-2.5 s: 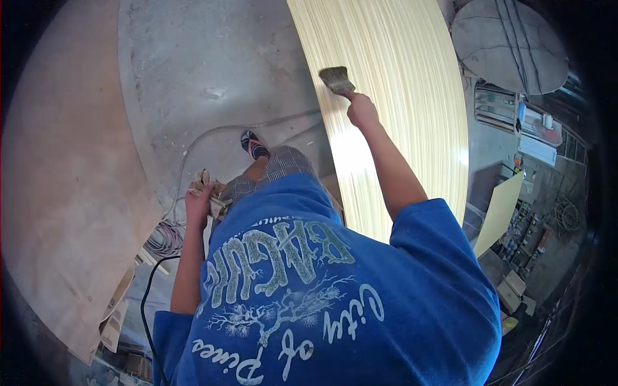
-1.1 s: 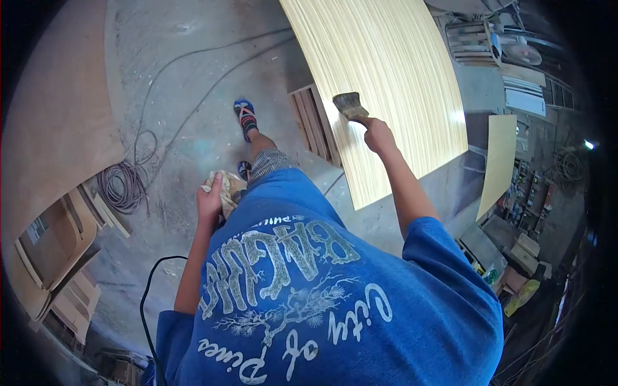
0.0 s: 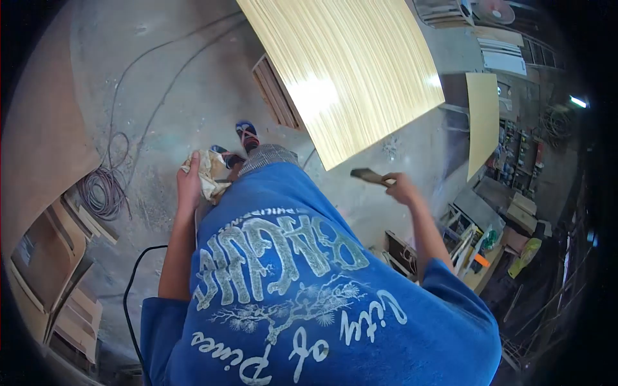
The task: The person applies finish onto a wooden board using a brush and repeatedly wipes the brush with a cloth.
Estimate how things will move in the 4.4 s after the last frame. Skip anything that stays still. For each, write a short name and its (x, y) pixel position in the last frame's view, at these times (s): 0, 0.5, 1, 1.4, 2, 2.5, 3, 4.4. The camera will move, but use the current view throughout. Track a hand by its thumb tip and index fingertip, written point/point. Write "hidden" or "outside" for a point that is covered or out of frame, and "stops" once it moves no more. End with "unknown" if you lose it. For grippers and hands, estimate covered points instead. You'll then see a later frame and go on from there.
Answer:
wide paintbrush: (374, 178) (514, 48) (363, 117) (359, 144) (318, 65) outside outside hidden
crumpled stained cloth: (208, 174) (201, 150) (211, 166) (218, 119) (143, 157) (109, 90) (123, 1) hidden
left hand: (196, 152)/(202, 157) (186, 128)/(192, 132) (192, 149)/(200, 150) (207, 96)/(206, 102) (121, 150)/(130, 150) (96, 80)/(103, 86) outside/(120, 7) unknown
right hand: (389, 191)/(384, 179) (539, 131)/(527, 79) (363, 113)/(368, 116) (353, 138)/(360, 140) (309, 56)/(317, 61) outside outside unknown

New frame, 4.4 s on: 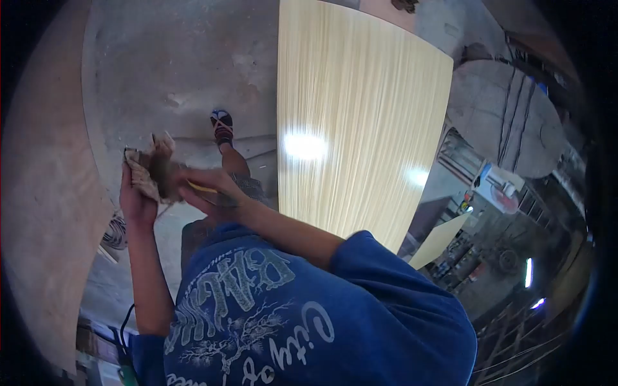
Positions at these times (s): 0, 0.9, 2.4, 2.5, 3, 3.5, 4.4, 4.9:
wide paintbrush: (185, 182) (326, 293) (323, 280) (325, 269) (338, 207) (356, 113) outside (392, 15)
crumpled stained cloth: (148, 171) (219, 273) (217, 289) (214, 286) (186, 260) (178, 211) (169, 184) (174, 188)
left hand: (125, 164)/(140, 150) (221, 263)/(222, 256) (215, 286)/(209, 275) (215, 284)/(206, 271) (178, 256)/(177, 250) (169, 203)/(170, 202) (156, 169)/(162, 177) (161, 171)/(163, 177)
right hand: (185, 196)/(176, 181) (327, 295)/(326, 290) (324, 277)/(326, 276) (327, 267)/(329, 265) (341, 200)/(340, 201) (360, 100)/(358, 106) outside (400, 19)/(398, 14)

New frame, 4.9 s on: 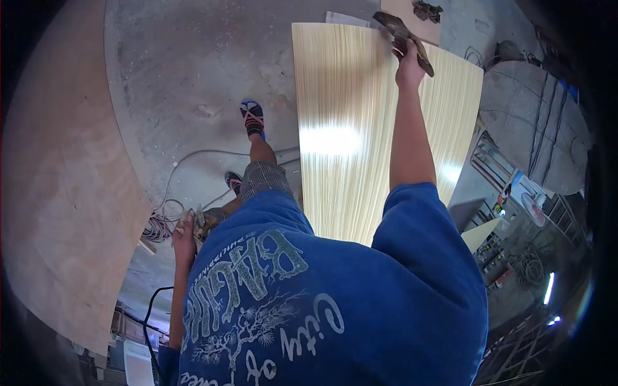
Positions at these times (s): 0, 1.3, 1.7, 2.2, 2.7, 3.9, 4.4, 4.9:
wide paintbrush: (402, 37) (360, 254) (351, 282) (344, 303) (347, 312) (365, 261) (381, 213) (399, 123)
crumpled stained cloth: (201, 226) (250, 283) (263, 297) (269, 306) (267, 304) (232, 277) (212, 253) (198, 200)
left hand: (189, 215)/(191, 215) (246, 281)/(246, 276) (261, 296)/(260, 289) (272, 306)/(270, 298) (269, 306)/(265, 297) (229, 275)/(227, 267) (203, 248)/(207, 243) (186, 191)/(193, 190)
right hand: (410, 42)/(408, 34) (361, 260)/(363, 253) (352, 286)/(353, 281) (345, 307)/(346, 302) (348, 311)/(348, 310) (367, 257)/(370, 255) (386, 205)/(386, 208) (406, 109)/(407, 114)

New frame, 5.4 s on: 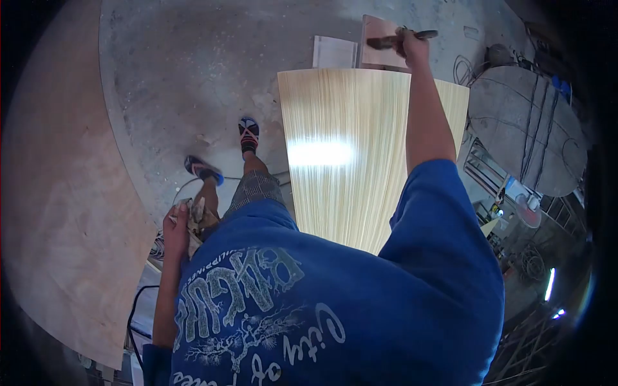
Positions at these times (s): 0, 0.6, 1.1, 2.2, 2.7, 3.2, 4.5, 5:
wide paintbrush: (396, 41) (416, 190) (314, 256) (559, 110) (565, 180) (551, 208) (400, 295) (364, 326)
crumpled stained cloth: (198, 215) (81, 66) hidden hidden (574, 134) (554, 189) (472, 254) (458, 252)
left hand: (184, 204)/(191, 204) (64, 57)/(85, 42) unknown
right hand: (402, 31)/(399, 36) (423, 191)/(427, 188) (320, 253)/(326, 254) (562, 114)/(554, 120) (564, 169)/(559, 185) (550, 207)/(544, 209) (404, 293)/(398, 296) (364, 325)/(361, 327)

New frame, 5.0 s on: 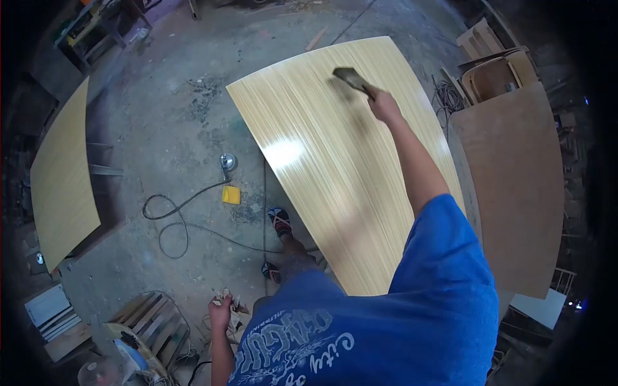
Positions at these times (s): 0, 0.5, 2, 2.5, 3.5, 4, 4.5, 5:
wide paintbrush: (356, 83) (340, 60) (435, 280) (440, 317) (419, 344) (349, 346) (353, 193) (316, 52)
crumpled stained cloth: (230, 313) (240, 293) (337, 360) (351, 375) (364, 368) (316, 349) (269, 314) (260, 300)
left hand: (230, 296)/(218, 297) (245, 278)/(237, 281) (344, 357)/(336, 354) (358, 374)/(349, 370) (360, 366)/(363, 360) (307, 345)/(311, 337) (253, 306)/(258, 298) (243, 288)/(248, 290)
right hand: (369, 97)/(366, 86) (354, 70)/(346, 64) (443, 291)/(437, 284) (445, 325)/(442, 319) (426, 352)/(423, 348) (368, 352)/(360, 349) (374, 210)/(365, 199) (332, 61)/(322, 55)

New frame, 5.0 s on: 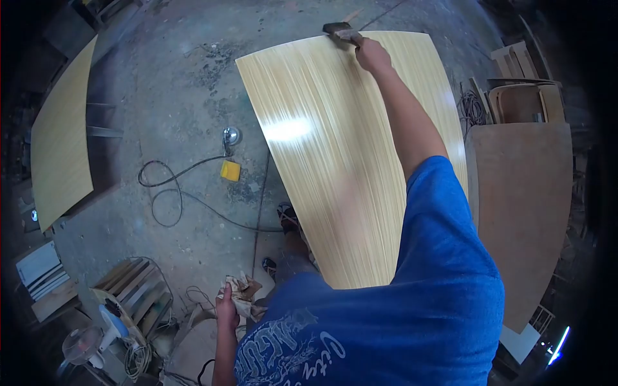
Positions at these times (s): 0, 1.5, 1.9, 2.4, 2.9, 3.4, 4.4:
wide paintbrush: (347, 35) (411, 292) (409, 326) (409, 346) (407, 357) (316, 352) (327, 38)
crumpled stained cloth: (242, 296) (299, 352) (319, 369) (323, 374) (329, 374) (280, 351) (243, 295)
left hand: (226, 283)/(232, 283) (293, 348)/(292, 341) (312, 367)/(313, 360) (319, 372)/(319, 365) (322, 373)/(328, 367) (265, 348)/(269, 340) (219, 284)/(223, 281)
right hand: (363, 49)/(353, 39) (419, 302)/(414, 294) (415, 334)/(413, 328) (412, 354)/(411, 349) (410, 364)/(411, 358) (336, 360)/(326, 355) (339, 49)/(336, 42)

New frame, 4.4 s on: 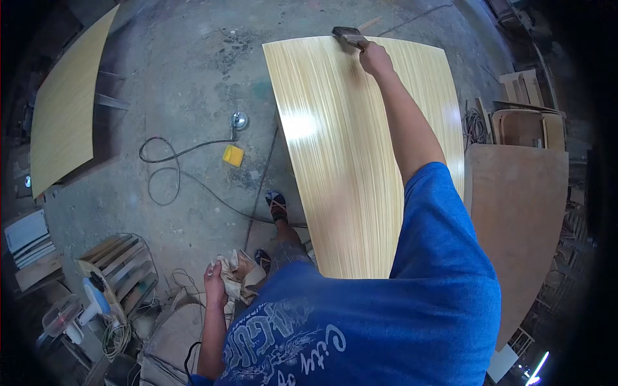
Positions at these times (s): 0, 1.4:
wide paintbrush: (353, 39) (388, 287)
crumpled stained cloth: (239, 276) (283, 346)
left hand: (216, 262)/(221, 261) (274, 339)/(276, 335)
right hand: (364, 51)/(361, 44) (395, 299)/(393, 289)

